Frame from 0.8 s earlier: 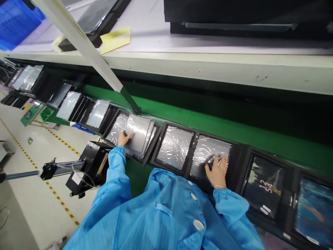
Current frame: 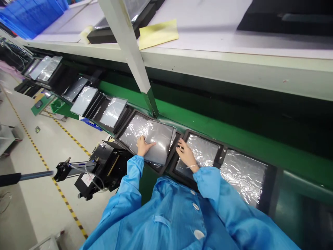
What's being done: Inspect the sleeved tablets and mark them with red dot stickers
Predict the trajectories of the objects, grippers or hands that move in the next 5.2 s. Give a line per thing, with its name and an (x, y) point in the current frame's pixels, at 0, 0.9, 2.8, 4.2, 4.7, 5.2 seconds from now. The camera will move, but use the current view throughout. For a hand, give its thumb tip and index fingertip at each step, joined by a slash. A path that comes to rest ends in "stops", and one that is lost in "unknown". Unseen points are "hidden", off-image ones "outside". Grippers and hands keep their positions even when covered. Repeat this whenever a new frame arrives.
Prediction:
stack of sleeved tablets: (159, 143) (162, 144) (165, 149) (170, 45) (169, 28) (169, 28)
left hand: (155, 143)/(146, 141) (154, 147)/(149, 134) (157, 146)/(157, 144) (146, 21)/(149, 35) (133, 77)/(144, 75) (179, 159)/(177, 151)
right hand: (176, 147)/(178, 139) (167, 143)/(170, 141) (169, 141)/(168, 133) (176, 67)/(187, 58) (183, 113)/(184, 104) (264, 194)/(266, 205)

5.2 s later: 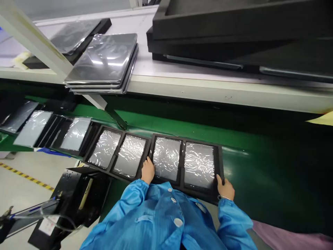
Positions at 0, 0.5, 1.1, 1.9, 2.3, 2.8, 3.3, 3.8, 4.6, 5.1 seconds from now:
black foam tray with two sleeved tablets: (183, 163) (173, 162) (108, 151) (113, 150) stops
gray tablet in clear sleeve: hidden hidden (167, 158) (168, 156) (163, 151) (151, 154) (159, 158) (171, 160) (85, 210) (100, 178)
gray tablet in clear sleeve: hidden hidden (199, 165) (203, 164) (221, 169) (228, 171) (227, 175) (229, 177) (150, 174) (124, 109)
left hand: (152, 165)/(150, 158) (131, 158)/(129, 152) (77, 151)/(77, 147) (181, 162)/(177, 146) (166, 160)/(165, 143) (150, 143)/(146, 139) (157, 148)/(154, 138) (161, 151)/(162, 146) (60, 213)/(54, 210) (78, 177)/(76, 169)
right hand: (215, 172)/(219, 180) (214, 178)/(216, 179) (135, 169)/(138, 159) (181, 159)/(203, 155) (215, 171)/(233, 157) (231, 165)/(238, 164) (230, 170)/(236, 164) (241, 178)/(242, 171) (158, 158)/(158, 141) unknown

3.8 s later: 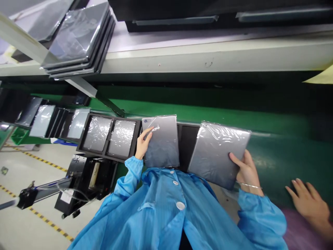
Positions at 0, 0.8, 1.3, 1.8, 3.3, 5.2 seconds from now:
gray tablet in clear sleeve: (161, 141) (88, 183) (98, 159) (104, 154) (227, 187) (219, 193)
gray tablet in clear sleeve: (219, 154) (130, 150) (101, 91) (73, 35) stops
left hand: (151, 133)/(153, 128) (67, 185)/(62, 183) (79, 158)/(77, 152) (78, 149)/(80, 144) (187, 170)/(188, 162) (161, 169)/(164, 164)
right hand: (230, 154)/(234, 148) (136, 135)/(141, 121) unknown

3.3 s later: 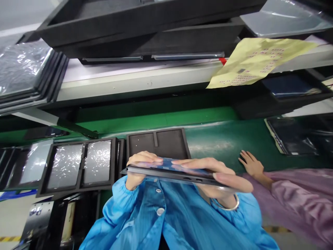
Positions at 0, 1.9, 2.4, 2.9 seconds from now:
gray tablet in clear sleeve: (180, 172) (173, 178) (172, 178) (172, 183)
left hand: (151, 169)/(152, 162) (128, 176)/(133, 171) (137, 178)/(132, 172) (136, 179)/(139, 175)

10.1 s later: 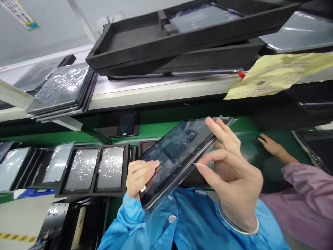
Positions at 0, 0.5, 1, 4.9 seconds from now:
gray tablet in clear sleeve: (177, 158) (175, 161) (171, 159) (68, 91)
black two-slot foam tray: (148, 147) (148, 147) (148, 147) (104, 175)
right hand: (196, 160)/(201, 167) (192, 164)/(199, 174) (189, 159)/(195, 168) (129, 153)/(131, 149)

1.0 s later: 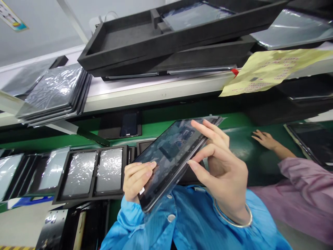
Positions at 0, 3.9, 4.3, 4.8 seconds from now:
gray tablet in clear sleeve: (170, 158) (61, 94) stops
black two-slot foam tray: (146, 147) (103, 178) (104, 175) (96, 177)
right hand: (188, 158)/(194, 166) (128, 154)/(130, 150) (126, 147)/(129, 144) (116, 145)/(125, 138)

